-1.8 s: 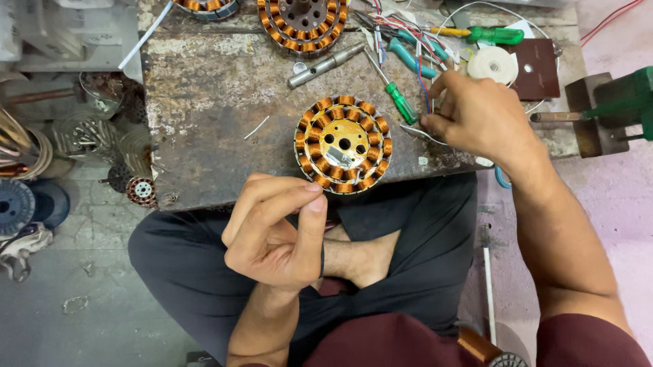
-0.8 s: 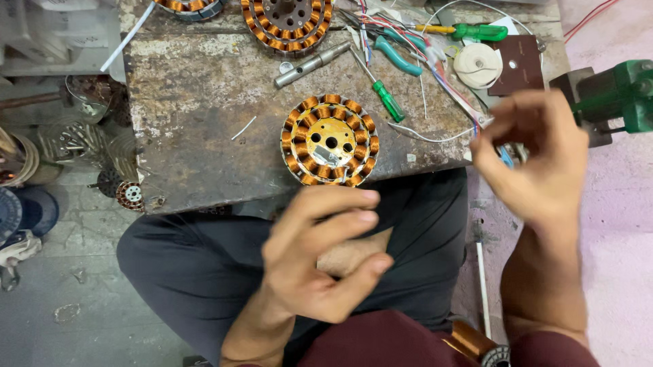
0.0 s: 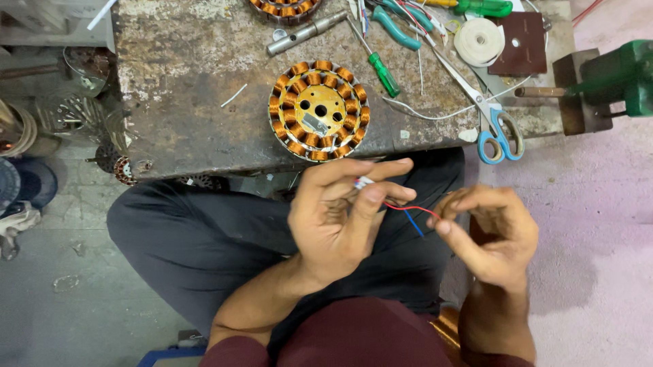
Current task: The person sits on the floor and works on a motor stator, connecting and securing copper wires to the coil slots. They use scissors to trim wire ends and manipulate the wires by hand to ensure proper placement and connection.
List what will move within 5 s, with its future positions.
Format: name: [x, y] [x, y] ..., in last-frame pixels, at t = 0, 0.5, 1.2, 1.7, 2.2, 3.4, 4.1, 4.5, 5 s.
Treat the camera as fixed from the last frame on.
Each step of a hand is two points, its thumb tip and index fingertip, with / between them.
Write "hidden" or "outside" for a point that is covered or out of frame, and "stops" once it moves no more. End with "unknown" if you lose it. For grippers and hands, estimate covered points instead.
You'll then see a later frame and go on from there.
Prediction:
red and blue lead wires with white sleeves: [388, 202] [308, 192] [349, 205] [344, 202] [347, 197] [460, 359] [489, 366] [424, 258] hidden
left hand: [373, 191]/[364, 163] [272, 188]/[244, 184] [343, 213]/[339, 203] [338, 204]/[337, 198] [343, 201]/[340, 193] outside outside [458, 254]/[458, 247] [419, 222]/[424, 215]
right hand: [440, 222]/[462, 206] [412, 206]/[442, 180] [374, 197]/[426, 198] [346, 190]/[361, 186] [377, 174]/[386, 180] [391, 234]/[396, 239] [381, 238]/[384, 241] [443, 238]/[475, 217] [471, 200]/[471, 197]

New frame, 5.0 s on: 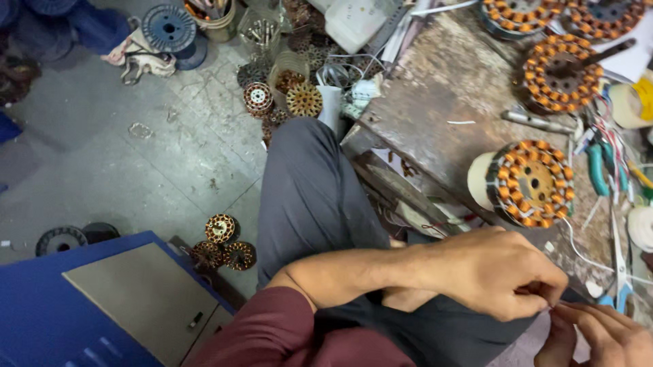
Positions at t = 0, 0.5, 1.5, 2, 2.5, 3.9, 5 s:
left hand: [535, 306]/[541, 303] [587, 284]/[601, 279] [640, 308]/outside [633, 302]/outside [609, 283]/[609, 282] [591, 220]/[602, 213] [594, 219]/[590, 210]
right hand: [562, 310]/[567, 309] [638, 298]/[644, 297] outside outside outside [625, 224]/[644, 218] [617, 207]/[626, 201]

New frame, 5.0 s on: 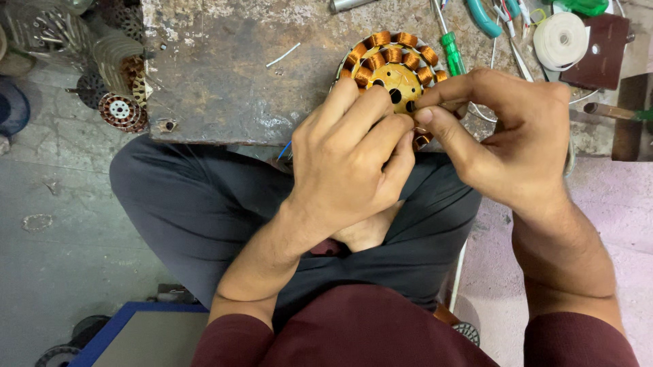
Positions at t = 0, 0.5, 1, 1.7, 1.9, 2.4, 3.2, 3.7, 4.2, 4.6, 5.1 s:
right hand: [427, 111]/[430, 103] [430, 133]/[433, 123] [433, 141]/[421, 124] [428, 144]/[421, 129] [428, 141]/[431, 131] [425, 128]/[431, 123] [420, 141]/[430, 137] [425, 123]/[433, 121] [424, 114]/[433, 112] [432, 118]/[443, 116] [425, 146]/[431, 138]

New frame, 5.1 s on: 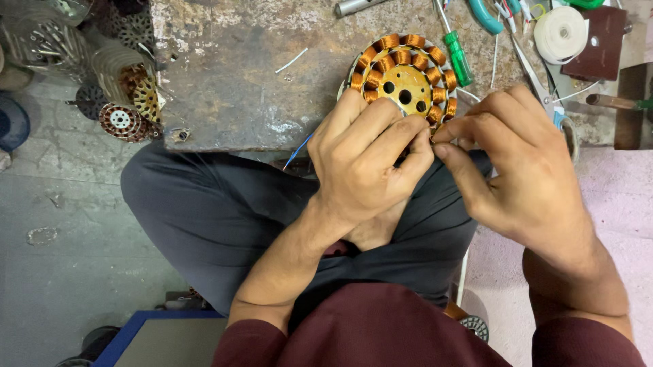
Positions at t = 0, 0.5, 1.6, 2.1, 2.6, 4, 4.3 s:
red and blue lead wires with white sleeves: [298, 151] [297, 149] [297, 147] [298, 150] [304, 155] [415, 158] [417, 158]
blue-handled scissors: [548, 104] [548, 104] [548, 104] [548, 104] [548, 104] [449, 245] [454, 240]
left hand: [425, 128]/[421, 124] [425, 128]/[424, 122] [425, 129]/[426, 120] [424, 132]/[427, 124] [431, 139]/[433, 131] [438, 138]/[445, 129] [439, 137]/[447, 129]
right hand: [442, 147]/[448, 140] [440, 141]/[448, 136] [443, 140]/[449, 136] [441, 133]/[449, 131] [451, 119]/[458, 106] [512, 287]/[445, 295] [518, 279]/[455, 293]

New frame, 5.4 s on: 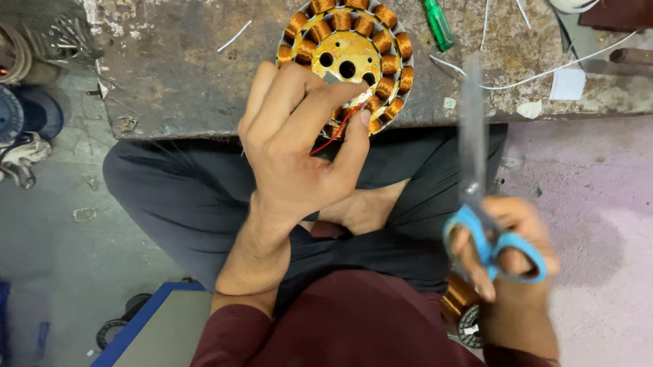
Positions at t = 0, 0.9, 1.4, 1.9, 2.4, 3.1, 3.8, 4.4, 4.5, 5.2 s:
copper-wound stator with gold center: [346, 69] [346, 69] [346, 69] [346, 69] [346, 69] [346, 69] [379, 68] [376, 61] [379, 66] [384, 64]
red and blue lead wires with white sleeves: [337, 133] [344, 113] [231, 143] [228, 143] [231, 146] [231, 148] [297, 173] [314, 182] [331, 184] outside
blue-handled scissors: [474, 199] [546, 27] stops
left hand: [358, 112]/[356, 91] [358, 108]/[349, 96] [352, 105]/[341, 91] [348, 102]/[337, 93] [351, 103]/[343, 94] [353, 109]/[343, 99] [317, 138]/[254, 39] [241, 134]/[249, 99] [256, 147]/[267, 101] outside
right hand: [544, 273]/[478, 252] [473, 57]/[459, 61] [388, 94]/[369, 87] [381, 89]/[386, 70] [380, 96]/[391, 90] [398, 103]/[369, 97] [345, 153]/[462, 46] [394, 126]/[411, 7] [388, 137]/[396, 12] [397, 151]/[443, 133]

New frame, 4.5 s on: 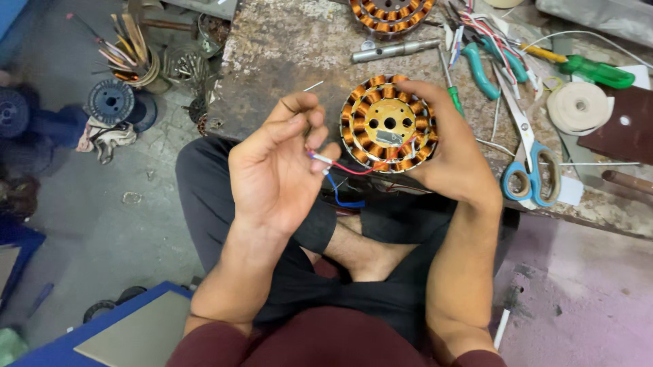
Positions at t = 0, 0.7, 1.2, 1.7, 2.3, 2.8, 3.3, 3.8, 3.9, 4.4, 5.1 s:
red and blue lead wires with white sleeves: [331, 166] [409, 71] [393, 121] [347, 81] [334, 82] [338, 75] [332, 94] [339, 97] [339, 97] [374, 120] [378, 133]
left hand: [292, 123]/[307, 102] [399, 34]/outside [373, 103]/[386, 98] [374, 140]/[378, 123] [383, 142]/[388, 120] [367, 142]/[374, 128] [345, 114]/[351, 98] [321, 79]/[322, 68] [329, 80]/[331, 71] [368, 126]/[372, 113] [372, 136]/[375, 128]
right hand: [382, 165]/[399, 80] [386, 174]/[419, 165] [400, 158]/[413, 152] [391, 151]/[411, 138] [405, 139]/[413, 134] [397, 142]/[394, 138] [428, 153]/[427, 161] [389, 159]/[359, 147] [394, 153]/[366, 133] [401, 139]/[385, 129] [406, 142]/[394, 129]

